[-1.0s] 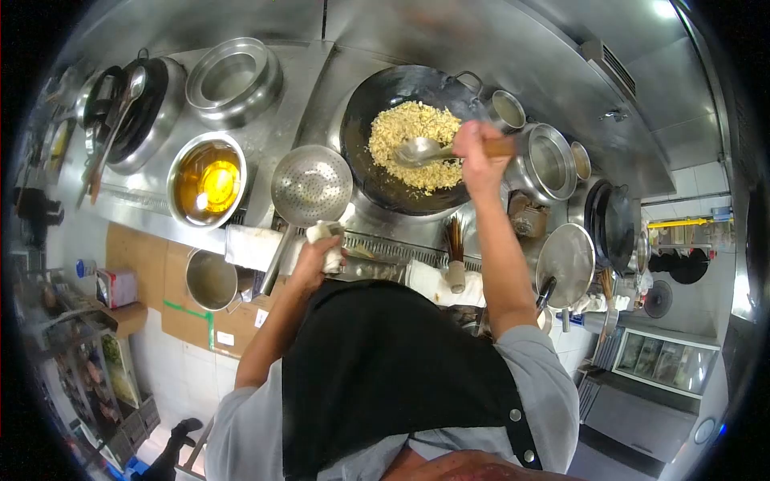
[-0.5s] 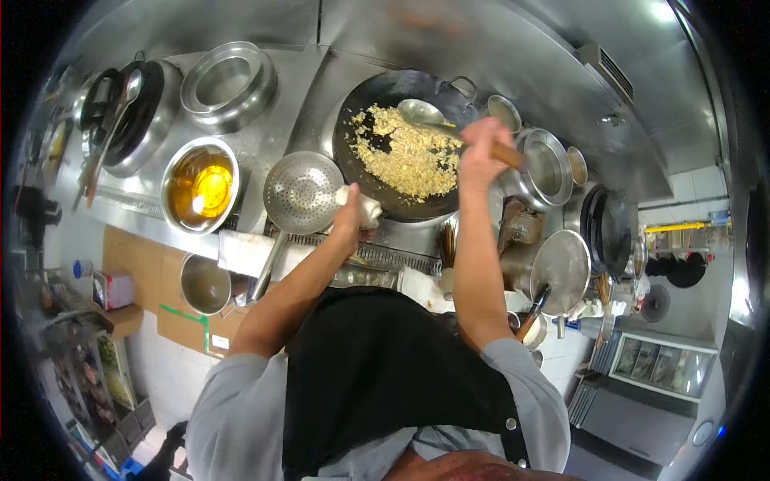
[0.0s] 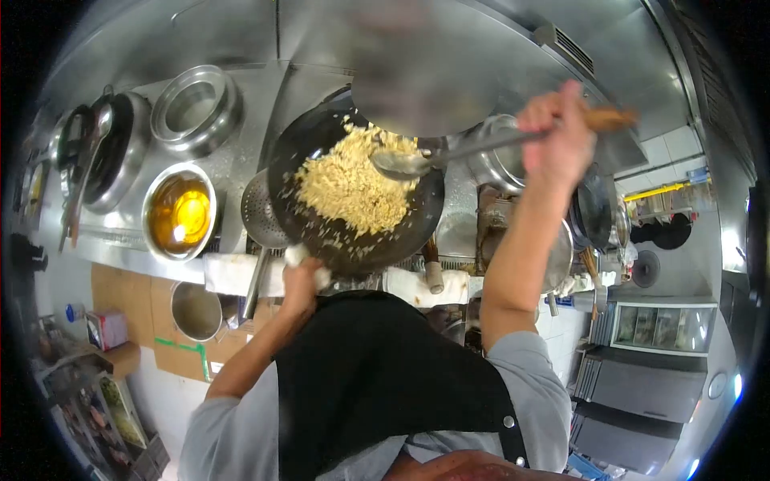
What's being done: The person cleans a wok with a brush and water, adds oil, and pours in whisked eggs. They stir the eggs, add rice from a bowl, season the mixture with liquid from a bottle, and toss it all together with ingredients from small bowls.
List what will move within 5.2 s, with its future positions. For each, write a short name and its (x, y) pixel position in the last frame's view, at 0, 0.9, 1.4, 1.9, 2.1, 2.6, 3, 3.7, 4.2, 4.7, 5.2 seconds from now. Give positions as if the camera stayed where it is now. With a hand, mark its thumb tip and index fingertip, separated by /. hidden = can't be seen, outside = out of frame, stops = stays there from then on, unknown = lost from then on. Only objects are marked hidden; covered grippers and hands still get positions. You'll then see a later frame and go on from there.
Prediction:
black wok: (356, 188) (351, 189) (355, 184) (366, 160) (374, 151) (373, 155) (374, 155) (364, 171) (363, 166) (344, 205) (351, 262)
metal ladle with wooden handle: (487, 144) (497, 162) (486, 158) (470, 179) (442, 167) (402, 150) (419, 140) (484, 180) (465, 201) (413, 250) (404, 314)
white cloth: (306, 266) (306, 273) (313, 264) (322, 228) (329, 209) (331, 205) (332, 206) (323, 238) (325, 227) (314, 293) (334, 351)
left hand: (323, 253)/(321, 249) (323, 262)/(321, 255) (330, 252)/(327, 248) (332, 229)/(333, 226) (340, 206)/(341, 203) (340, 203)/(338, 202) (342, 203)/(342, 203) (333, 234)/(333, 234) (336, 228)/(337, 230) (325, 291)/(326, 287) (334, 339)/(341, 343)
right hand: (560, 92)/(542, 120) (579, 119)/(557, 144) (563, 110)/(542, 132) (516, 160)/(496, 176) (467, 149)/(461, 160) (420, 125)/(416, 137) (439, 107)/(428, 119) (557, 127)/(536, 151) (520, 165)/(497, 183) (436, 281)/(437, 285) (422, 361)/(422, 356)

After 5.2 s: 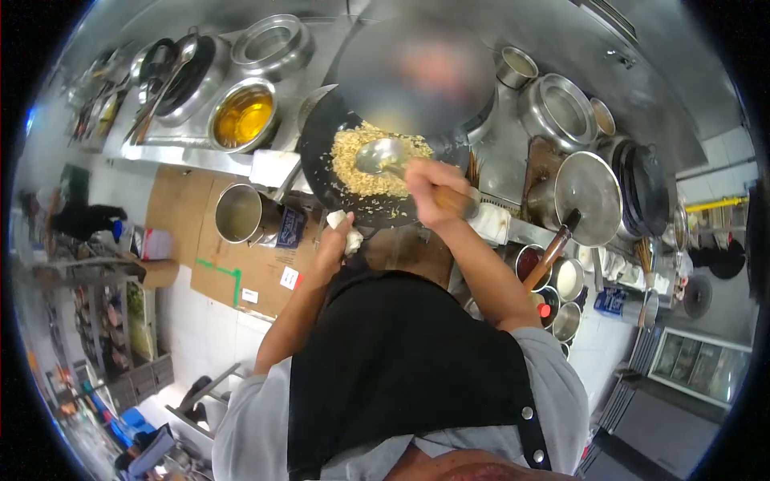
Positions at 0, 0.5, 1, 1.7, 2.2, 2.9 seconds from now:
metal ladle with wooden handle: (415, 179) (384, 197) (399, 205) (398, 221) stops
white cloth: (344, 231) (292, 276) (239, 286) hidden hidden hidden
left hand: (347, 215)/(355, 226) (301, 284)/(292, 279) (254, 273)/(250, 278) (301, 297)/(304, 288) (315, 344)/(321, 335) (264, 301)/(266, 290)
right hand: (408, 178)/(413, 186) (361, 188)/(368, 200) (394, 229)/(399, 223) (343, 452)/(346, 454) outside outside

